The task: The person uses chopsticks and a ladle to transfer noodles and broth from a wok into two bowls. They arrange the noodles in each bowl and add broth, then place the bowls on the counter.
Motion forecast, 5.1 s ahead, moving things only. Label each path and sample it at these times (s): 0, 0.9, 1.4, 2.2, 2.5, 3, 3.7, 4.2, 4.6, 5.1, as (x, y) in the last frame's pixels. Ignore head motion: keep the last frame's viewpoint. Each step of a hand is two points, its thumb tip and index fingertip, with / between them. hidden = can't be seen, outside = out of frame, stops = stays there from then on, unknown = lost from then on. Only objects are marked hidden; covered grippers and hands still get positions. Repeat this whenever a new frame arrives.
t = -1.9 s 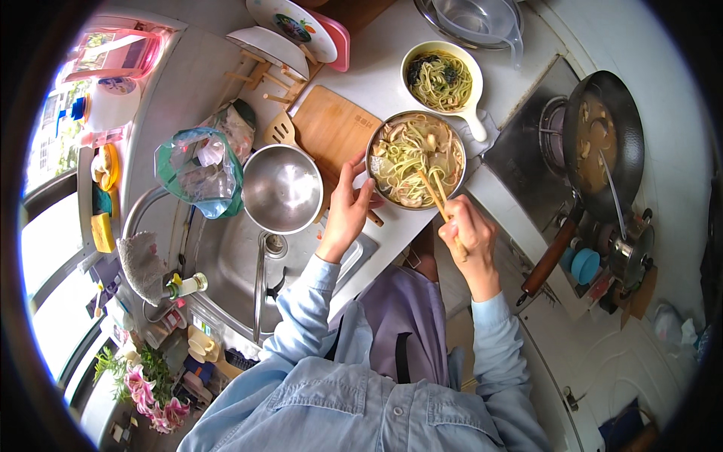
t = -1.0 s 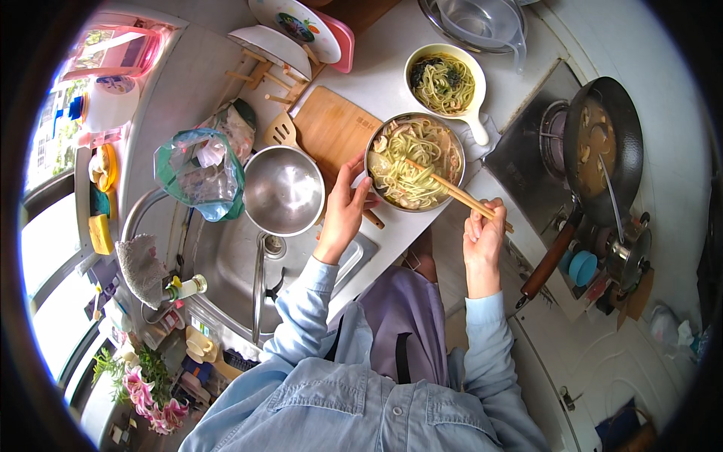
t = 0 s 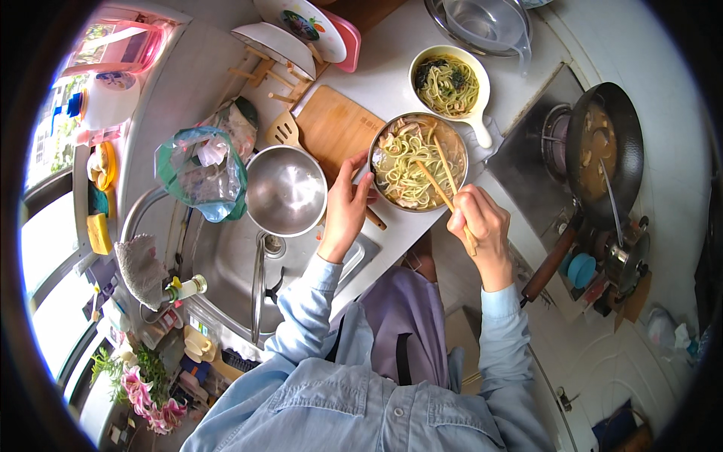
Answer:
pair of wooden chopsticks: (451, 198) (479, 192) (479, 221) (508, 209) (506, 161) (484, 133) (478, 195) (429, 208) (477, 232) (484, 203)
left hand: (370, 174)/(366, 155) (369, 171)/(367, 152) (369, 170)/(366, 152) (368, 165)/(369, 144) (369, 153)/(374, 131) stops
right hand: (460, 205)/(464, 205) (500, 190)/(493, 196) (502, 218)/(495, 222) (555, 217)/(535, 216) (530, 159)/(525, 159) (509, 112)/(495, 124) (494, 189)/(494, 195) (428, 231)/(424, 224) (497, 257)/(493, 252) (520, 207)/(500, 209)

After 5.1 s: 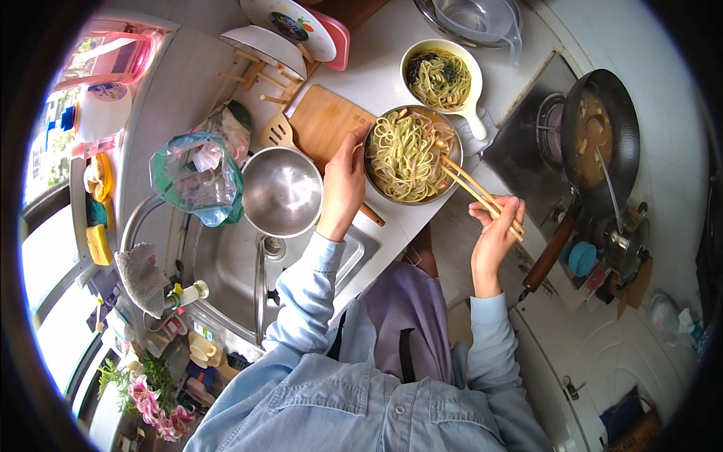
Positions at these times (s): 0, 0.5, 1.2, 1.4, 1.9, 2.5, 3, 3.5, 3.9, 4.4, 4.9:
pair of wooden chopsticks: (480, 197) (464, 212) (438, 213) (484, 216) (484, 140) (474, 168) (501, 154) (442, 95) (442, 101) (434, 163) (434, 192)
noodles with meat in steel bowl: (409, 156) (406, 154) (409, 151) (407, 154) (411, 155) (406, 158) (404, 158) (407, 158) (407, 163) (393, 158) (407, 156)
left hand: (362, 148)/(368, 128) (354, 151)/(362, 137) (362, 156)/(364, 135) (361, 149)/(365, 131) (362, 143)/(370, 126) (351, 143)/(361, 132) (355, 157)/(360, 143) (353, 158)/(363, 145) (351, 159)/(363, 145) (356, 162)/(363, 147) (357, 162)/(363, 147)
right hand: (517, 199)/(497, 201) (503, 218)/(484, 219) (440, 225)/(441, 222) (526, 224)/(507, 224) (522, 125)/(501, 135) (518, 143)/(498, 164) (559, 135)/(533, 150) (455, 55)/(449, 78) (457, 51)/(457, 77) (424, 148)/(438, 152) (441, 207)/(442, 210)

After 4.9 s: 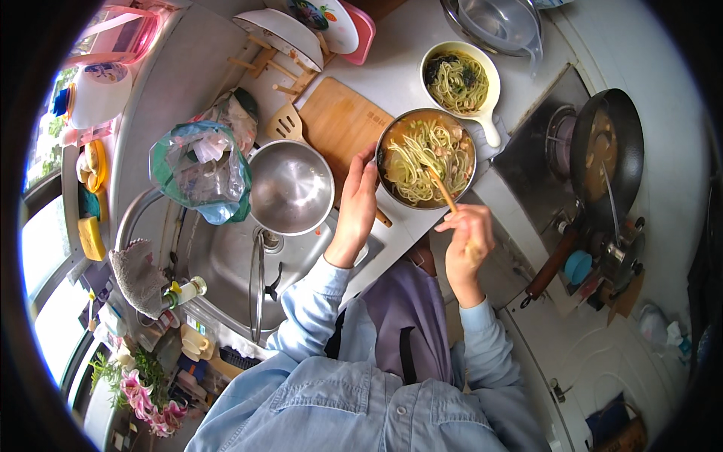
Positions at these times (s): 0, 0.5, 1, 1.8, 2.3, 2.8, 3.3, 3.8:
pair of wooden chopsticks: (447, 198) (473, 193) (478, 198) (490, 225) (480, 203) (485, 190) (487, 200) (502, 216)
right hand: (454, 213)/(453, 216) (503, 192)/(488, 197) (506, 197)/(495, 204) (540, 257)/(517, 249) (496, 206)/(489, 207) (514, 185)/(497, 190) (512, 196)/(499, 202) (543, 239)/(521, 233)

